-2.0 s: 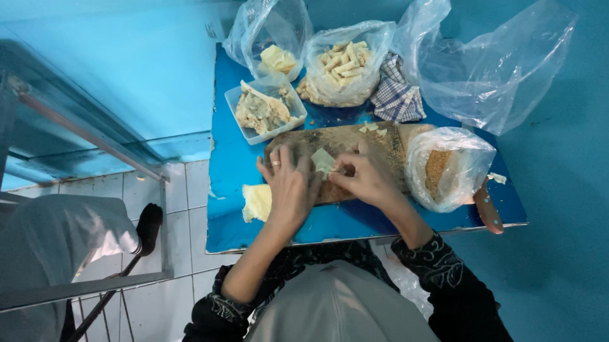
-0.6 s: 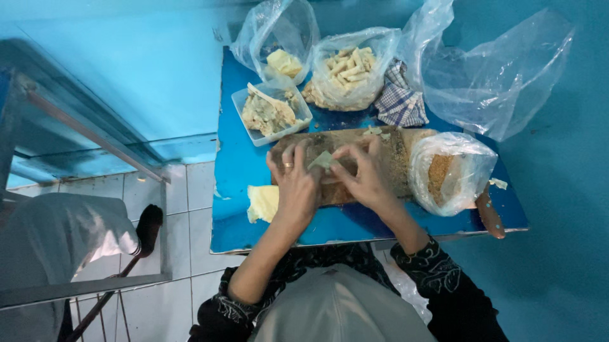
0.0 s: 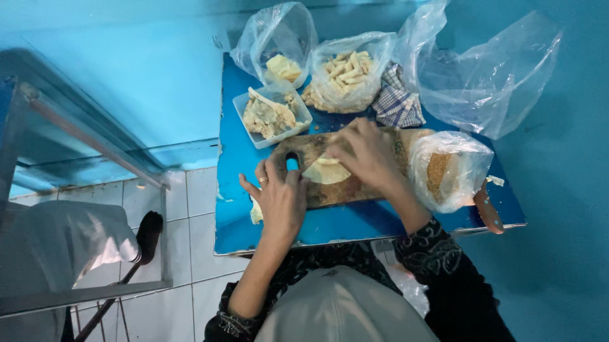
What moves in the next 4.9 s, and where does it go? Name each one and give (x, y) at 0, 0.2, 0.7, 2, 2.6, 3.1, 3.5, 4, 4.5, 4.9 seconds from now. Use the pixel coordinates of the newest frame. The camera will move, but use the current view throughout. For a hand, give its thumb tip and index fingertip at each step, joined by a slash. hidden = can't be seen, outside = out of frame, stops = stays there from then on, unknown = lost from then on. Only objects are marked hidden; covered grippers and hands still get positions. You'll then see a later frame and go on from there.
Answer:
thin pastry wrapper rolled with filling: (329, 161) (329, 157) (375, 65) hidden hidden hidden hidden hidden hidden hidden
left hand: (305, 182)/(296, 174) (309, 182)/(297, 177) (311, 180)/(307, 174) (321, 192)/(321, 183) (314, 189)/(317, 172) (321, 181)/(320, 167) (314, 193)/(318, 181) (321, 176)/(317, 168) stops
right hand: (327, 155)/(335, 143) (327, 160)/(333, 152) (369, 62)/(384, 44) (336, 183)/(339, 176) (344, 184)/(352, 175) (339, 177)/(341, 172) (339, 184)/(335, 175) (334, 177)/(340, 170) stops

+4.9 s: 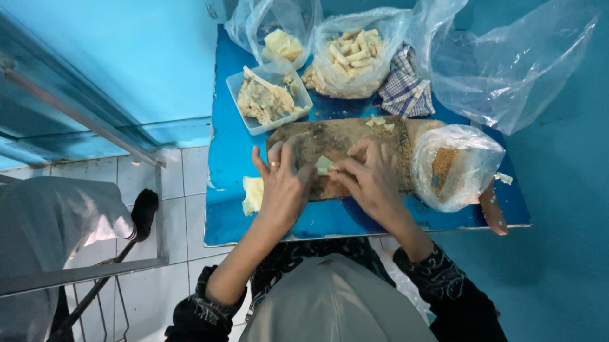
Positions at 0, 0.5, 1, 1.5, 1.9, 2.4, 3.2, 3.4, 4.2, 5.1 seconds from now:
stack of pale yellow pastry wrappers: (252, 195) (252, 195) (252, 195) (252, 195) (252, 195) (261, 196) (353, 137) (314, 149) (303, 168) (273, 181)
thin pastry wrapper rolled with filling: (324, 167) (323, 159) (318, 153) (320, 175) (318, 172) (357, 62) (345, 73) stops
left hand: (311, 178)/(312, 165) (305, 146)/(301, 135) (277, 165)/(263, 156) (310, 190)/(306, 179) (312, 176)/(307, 170) (250, 194)/(241, 179) (264, 184)/(256, 168) (282, 185)/(275, 172) (300, 182)/(303, 185) (258, 185)/(265, 184)
right hand: (333, 177)/(337, 168) (327, 145)/(341, 133) (323, 163)/(322, 151) (326, 184)/(329, 175) (329, 175)/(327, 166) (345, 61)/(360, 31) (358, 136)/(361, 121) (326, 146)/(323, 130) (313, 185)/(316, 171) (365, 148)/(363, 145)

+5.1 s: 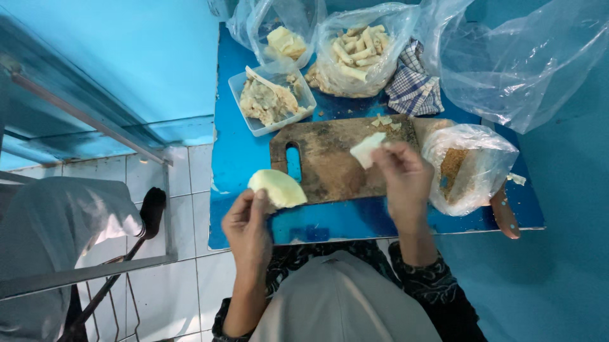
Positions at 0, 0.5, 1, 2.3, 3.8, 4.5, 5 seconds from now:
stack of pale yellow pastry wrappers: (277, 188) (298, 191) (307, 187) (257, 201) stops
thin translucent pastry wrapper piece: (367, 149) (338, 167) stops
left hand: (261, 193)/(268, 192) (289, 199)/(291, 201) (311, 200)/(303, 202) (340, 206)/(325, 185) (332, 209)/(317, 183) (341, 214)/(327, 190) (348, 210)/(335, 195)
right hand: (372, 155)/(370, 151) (323, 200)/(328, 181) (327, 198)/(327, 192) (318, 133)/(301, 116) (333, 187)/(318, 152) (343, 199)/(327, 164) (480, 181)/(478, 164)

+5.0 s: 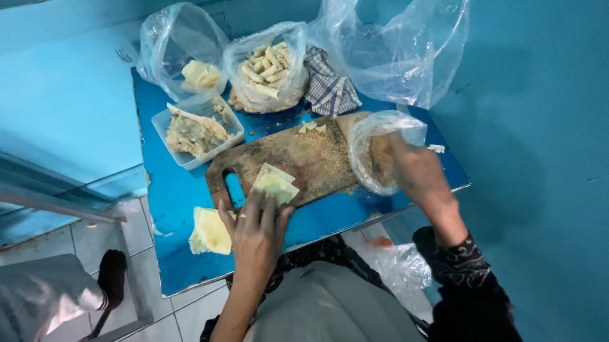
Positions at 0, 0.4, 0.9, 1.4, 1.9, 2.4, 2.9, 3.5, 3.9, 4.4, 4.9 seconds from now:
left hand: (288, 211)/(272, 200) (253, 207)/(244, 201) (248, 203)/(240, 203) (246, 204)/(242, 205) (255, 201)/(254, 188) (257, 196)/(250, 188) (253, 211)/(255, 200) (261, 192)/(253, 187) (258, 200)/(256, 194) (255, 190)/(253, 173) (256, 185)/(250, 170)
right hand: (395, 154)/(388, 140) (371, 161)/(371, 147) (329, 161)/(341, 147) (267, 189)/(266, 175) (284, 186)/(288, 177) (279, 188)/(281, 181) (276, 194)/(274, 185) (270, 187)/(271, 183) (273, 200)/(273, 189) (272, 184)/(275, 176) (269, 179)/(273, 173)

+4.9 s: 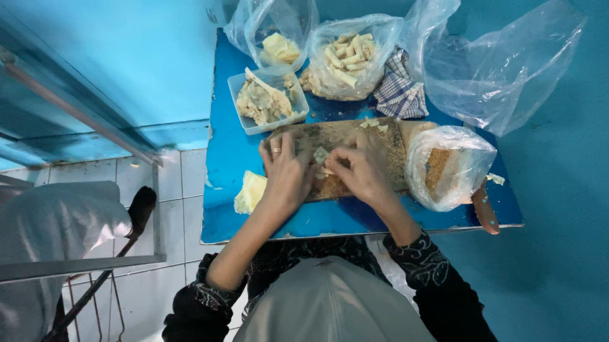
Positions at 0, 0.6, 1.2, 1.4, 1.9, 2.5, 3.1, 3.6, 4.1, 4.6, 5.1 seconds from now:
thin pastry wrapper rolled with filling: (323, 161) (321, 161) (324, 163) (324, 165) (318, 161) (320, 160) (321, 159) (324, 154) (347, 162) (322, 183) (318, 172)
left hand: (313, 167)/(312, 151) (314, 170)/(312, 162) (315, 164)/(313, 151) (312, 168)/(311, 157) (310, 155)/(299, 138) (308, 172)/(307, 163) (308, 180)/(307, 169) (305, 185)/(304, 169) (312, 182)/(310, 171) (324, 192)/(320, 175) (315, 180)/(311, 170)
right hand: (327, 165)/(331, 160) (329, 164)/(332, 158) (338, 181)/(333, 174) (337, 175)/(334, 165) (323, 158)/(330, 150) (334, 165)/(332, 151) (336, 181)/(336, 172) (324, 160)/(326, 151) (354, 163)/(343, 161) (333, 181)/(329, 171) (329, 185)/(329, 167)

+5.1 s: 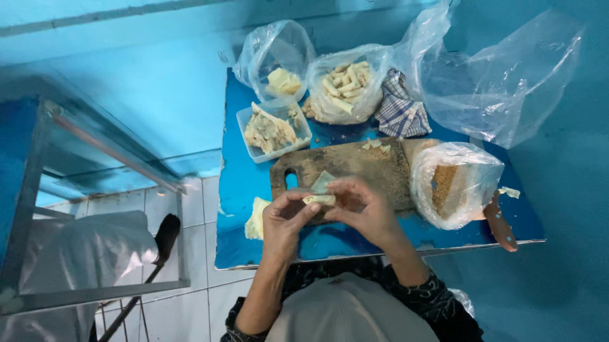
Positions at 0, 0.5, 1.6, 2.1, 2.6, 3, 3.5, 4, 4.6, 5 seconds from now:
thin pastry wrapper rolled with filling: (320, 199) (338, 188) (345, 93) hidden hidden hidden hidden hidden hidden hidden
left hand: (317, 207)/(313, 199) (312, 203)/(307, 188) (314, 208)/(308, 202) (308, 210)/(307, 203) (329, 188)/(326, 178) (317, 188)/(315, 178) (315, 205)/(317, 194) (306, 198)/(304, 190) (300, 196)/(298, 193) (309, 201)/(312, 182)
right hand: (331, 212)/(330, 194) (349, 189)/(343, 185) (338, 103)/(338, 97) (386, 108)/(380, 87) (459, 189)/(453, 176) (438, 207)/(438, 198) (409, 181)/(425, 164) (320, 188)/(319, 178) (337, 188)/(340, 176) (337, 190)/(338, 176)

